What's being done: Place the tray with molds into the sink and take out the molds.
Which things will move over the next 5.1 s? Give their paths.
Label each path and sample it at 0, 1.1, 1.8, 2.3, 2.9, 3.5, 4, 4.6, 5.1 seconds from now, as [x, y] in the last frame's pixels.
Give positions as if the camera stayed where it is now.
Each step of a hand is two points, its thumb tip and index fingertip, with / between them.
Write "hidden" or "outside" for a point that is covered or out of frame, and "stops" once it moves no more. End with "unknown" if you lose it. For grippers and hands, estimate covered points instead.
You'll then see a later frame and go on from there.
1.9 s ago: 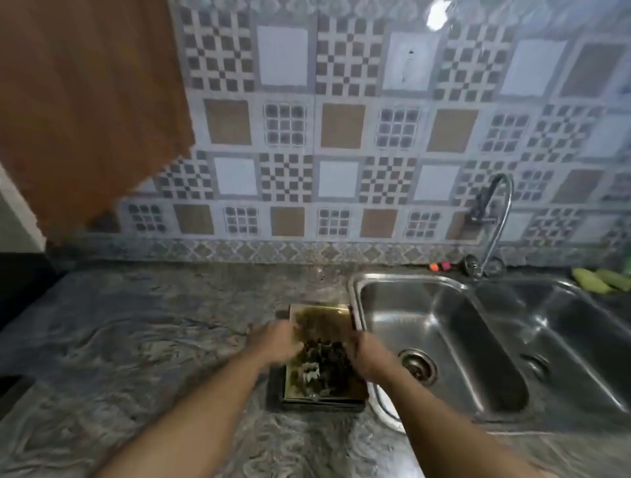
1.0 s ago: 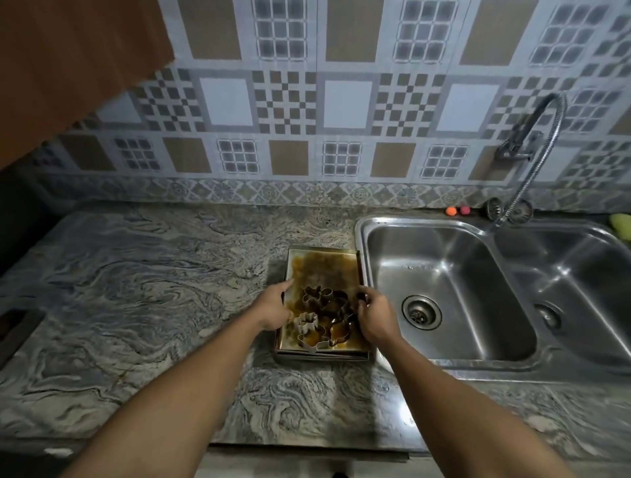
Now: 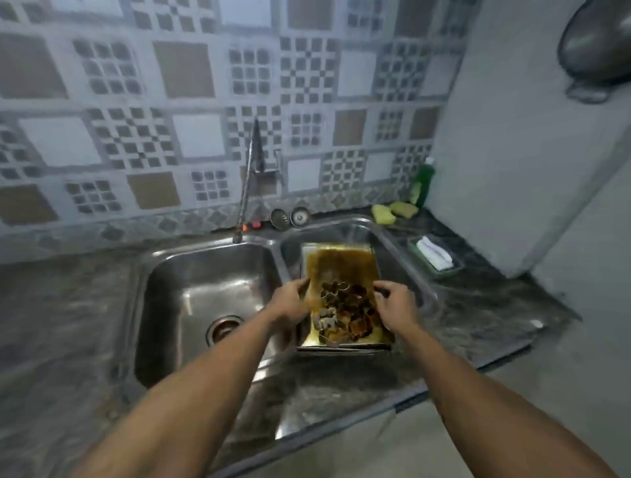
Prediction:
stained golden baking tray: [343, 296] [341, 284] [332, 292] stops
bunch of metal cookie molds: [343, 311] [349, 286] [340, 292] [347, 292] [345, 290] [350, 289] [342, 279] [352, 287] [364, 326]
left hand: [321, 307]/[316, 282] [336, 278]/[332, 274] [326, 286]/[316, 267] [355, 302]/[334, 268] [345, 296]/[334, 277] [349, 290]/[337, 272] [338, 279]/[329, 270] [350, 288]/[345, 282] [359, 328]/[360, 328]
right hand: [377, 293]/[373, 284] [363, 267]/[358, 266] [355, 274]/[351, 270] [354, 300]/[343, 270] [351, 291]/[343, 273] [354, 289]/[349, 274] [351, 278]/[351, 268] [362, 284]/[359, 276] [380, 326]/[371, 318]

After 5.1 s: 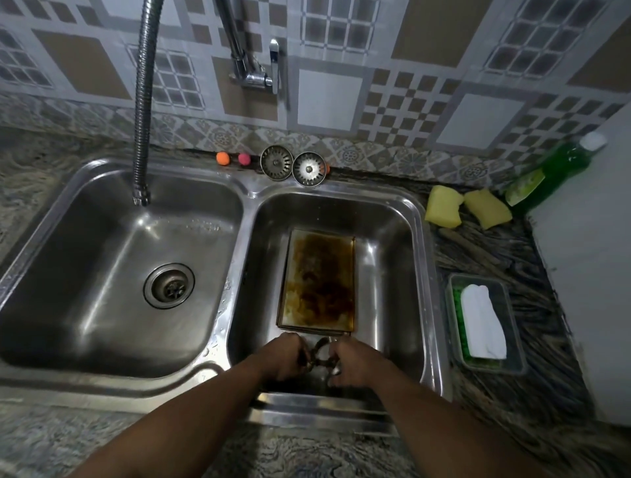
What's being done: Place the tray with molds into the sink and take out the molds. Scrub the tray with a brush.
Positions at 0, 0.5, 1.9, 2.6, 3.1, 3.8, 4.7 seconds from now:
stained golden baking tray: [318, 281] [321, 280] [317, 242] [317, 234] [326, 187] [312, 196] [315, 198]
white scrub brush with green bristles: [481, 321] [481, 321] [481, 321] [484, 276] [354, 192] [300, 187] [297, 165]
left hand: [302, 369]/[307, 366] [300, 309]/[299, 303] [293, 261]/[304, 238] [290, 266]/[304, 233] [285, 234]/[305, 188] [275, 197]/[280, 167] [278, 186]/[276, 157]
right hand: [330, 382]/[330, 358] [333, 317]/[339, 318] [423, 254]/[426, 247] [495, 276]/[498, 265] [371, 185]/[371, 167] [317, 180]/[319, 159] [312, 149]/[316, 134]

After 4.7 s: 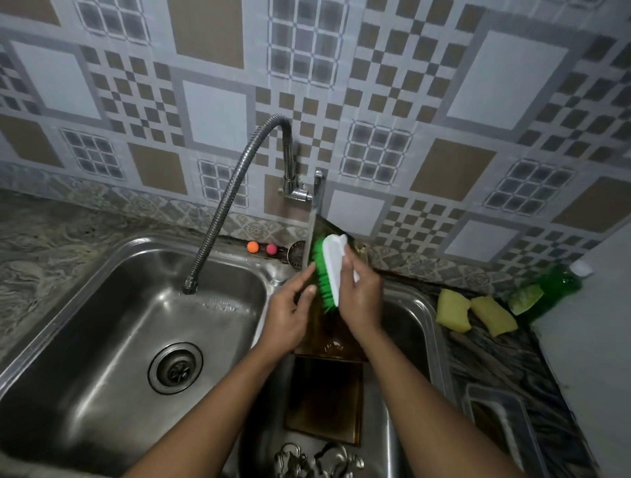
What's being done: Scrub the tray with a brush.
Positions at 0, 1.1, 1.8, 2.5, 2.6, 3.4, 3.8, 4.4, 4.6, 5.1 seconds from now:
stained golden baking tray: [333, 291] [331, 285] [336, 279] [332, 285] [336, 290] [349, 310] [339, 303] [352, 312] [365, 317] [353, 346]
white scrub brush with green bristles: [331, 270] [338, 305] [329, 329] [363, 343] [370, 313] [343, 280] [400, 288] [405, 300] [404, 307] [372, 319]
left hand: [312, 286]/[313, 261] [306, 284]/[307, 262] [310, 277]/[312, 257] [302, 293]/[306, 260] [305, 296]/[310, 262] [327, 316]/[333, 284] [303, 318]/[310, 295] [319, 322]/[318, 279] [362, 326]/[367, 287] [350, 332]/[348, 295]
right hand: [345, 258]/[348, 244] [353, 297]/[353, 281] [336, 315]/[332, 297] [369, 326]/[365, 311] [385, 302]/[383, 288] [356, 269]/[357, 255] [411, 284]/[413, 264] [389, 314]/[390, 295] [379, 326]/[383, 307] [373, 335]/[373, 321]

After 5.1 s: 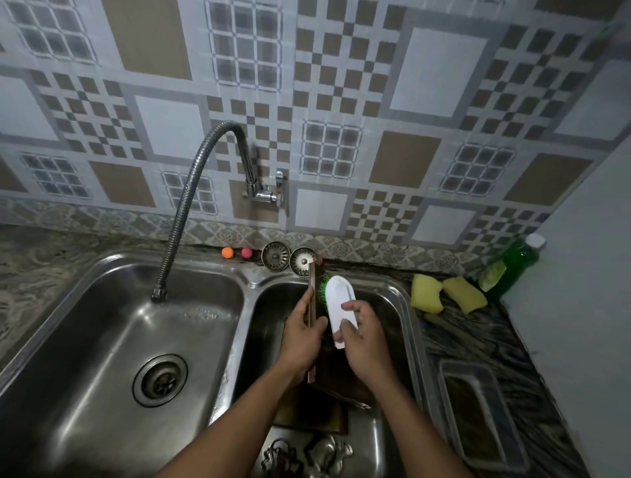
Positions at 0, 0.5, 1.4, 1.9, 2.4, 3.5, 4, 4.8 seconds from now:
stained golden baking tray: [325, 335] [325, 325] [314, 313] [315, 298] [312, 293] [311, 307] [323, 320] [346, 330]
white scrub brush with green bristles: [339, 307] [344, 316] [315, 312] [317, 314] [320, 325] [327, 313] [328, 315] [374, 317]
left hand: [322, 322]/[317, 288] [302, 310]/[304, 284] [289, 290]/[288, 270] [287, 275]/[288, 261] [276, 271]/[279, 258] [298, 282]/[290, 261] [304, 293]/[300, 272] [313, 310]/[352, 313]
right hand: [343, 322]/[341, 309] [355, 304]/[356, 289] [327, 299]/[327, 279] [331, 304]/[330, 286] [333, 319]/[332, 296] [341, 302]/[342, 283] [340, 303]/[339, 285] [339, 353]/[335, 328]

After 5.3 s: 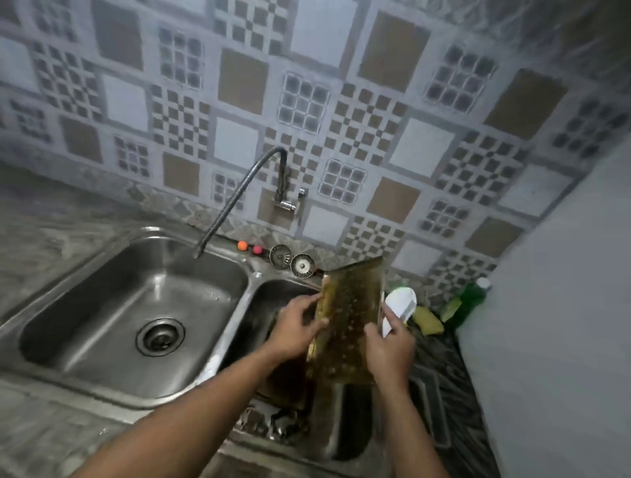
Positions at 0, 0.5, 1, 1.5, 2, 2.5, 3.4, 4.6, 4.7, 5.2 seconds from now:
stained golden baking tray: [347, 321] [294, 324] [150, 318] [149, 327] [146, 331] stops
stained golden baking tray: [286, 379] [286, 379] [286, 379] [286, 379] [286, 379] [286, 379] [288, 359] [305, 335] [307, 327] [327, 300]
white scrub brush with green bristles: [398, 307] [351, 311] [198, 308] [194, 323] [189, 317] [258, 290] [412, 383] [410, 380] [411, 380] [410, 322]
left hand: [333, 321]/[323, 298] [254, 330]/[263, 307] [104, 312]/[121, 299] [113, 318]/[118, 316] [131, 317]/[130, 313] [211, 298]/[218, 285] [272, 361]/[269, 359] [290, 341]/[307, 319] [291, 334]/[309, 315] [303, 333]/[311, 299]
right hand: [370, 324]/[380, 304] [325, 320]/[332, 307] [171, 317]/[178, 308] [166, 325]/[174, 320] [172, 328]/[180, 318] [255, 297]/[269, 286] [418, 381]/[417, 376] [416, 379]/[416, 377] [416, 380]/[416, 378] [414, 327]/[415, 320]

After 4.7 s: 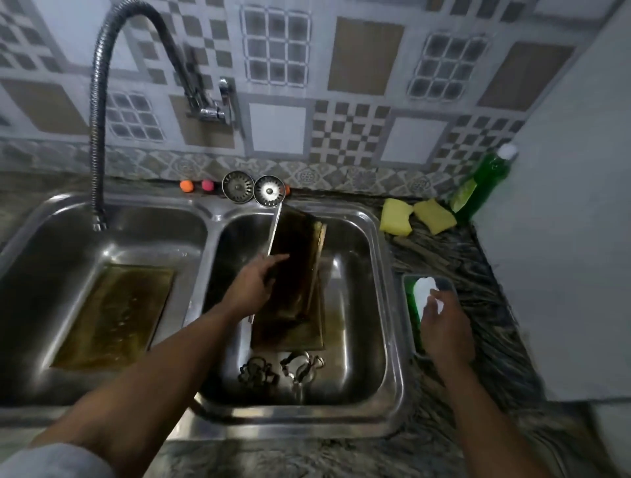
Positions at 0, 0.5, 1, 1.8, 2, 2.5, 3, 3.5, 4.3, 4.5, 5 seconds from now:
stained golden baking tray: [291, 266] [303, 232] [293, 223] [288, 242] [308, 266] [307, 256] [312, 252] [295, 241] [268, 220] [267, 215] [265, 221]
white scrub brush with green bristles: [425, 299] [414, 238] [327, 200] [287, 242] [318, 221] [318, 211] [309, 210] [291, 223] [294, 280] [316, 264] [310, 257]
left hand: [273, 281]/[287, 253] [281, 282]/[280, 239] [268, 243]/[269, 203] [262, 232]/[249, 207] [280, 250]/[271, 222] [281, 241]/[270, 214] [284, 235]/[274, 210] [264, 226]/[256, 204] [240, 223]/[223, 191] stops
right hand: [430, 299]/[431, 294] [420, 244]/[420, 233] [337, 200]/[340, 185] [299, 231]/[296, 223] [327, 208]/[325, 205] [327, 197]/[326, 197] [318, 195]/[318, 190] [300, 211]/[299, 205] [298, 268]/[294, 257] [318, 255]/[316, 245] [317, 246]/[314, 232]

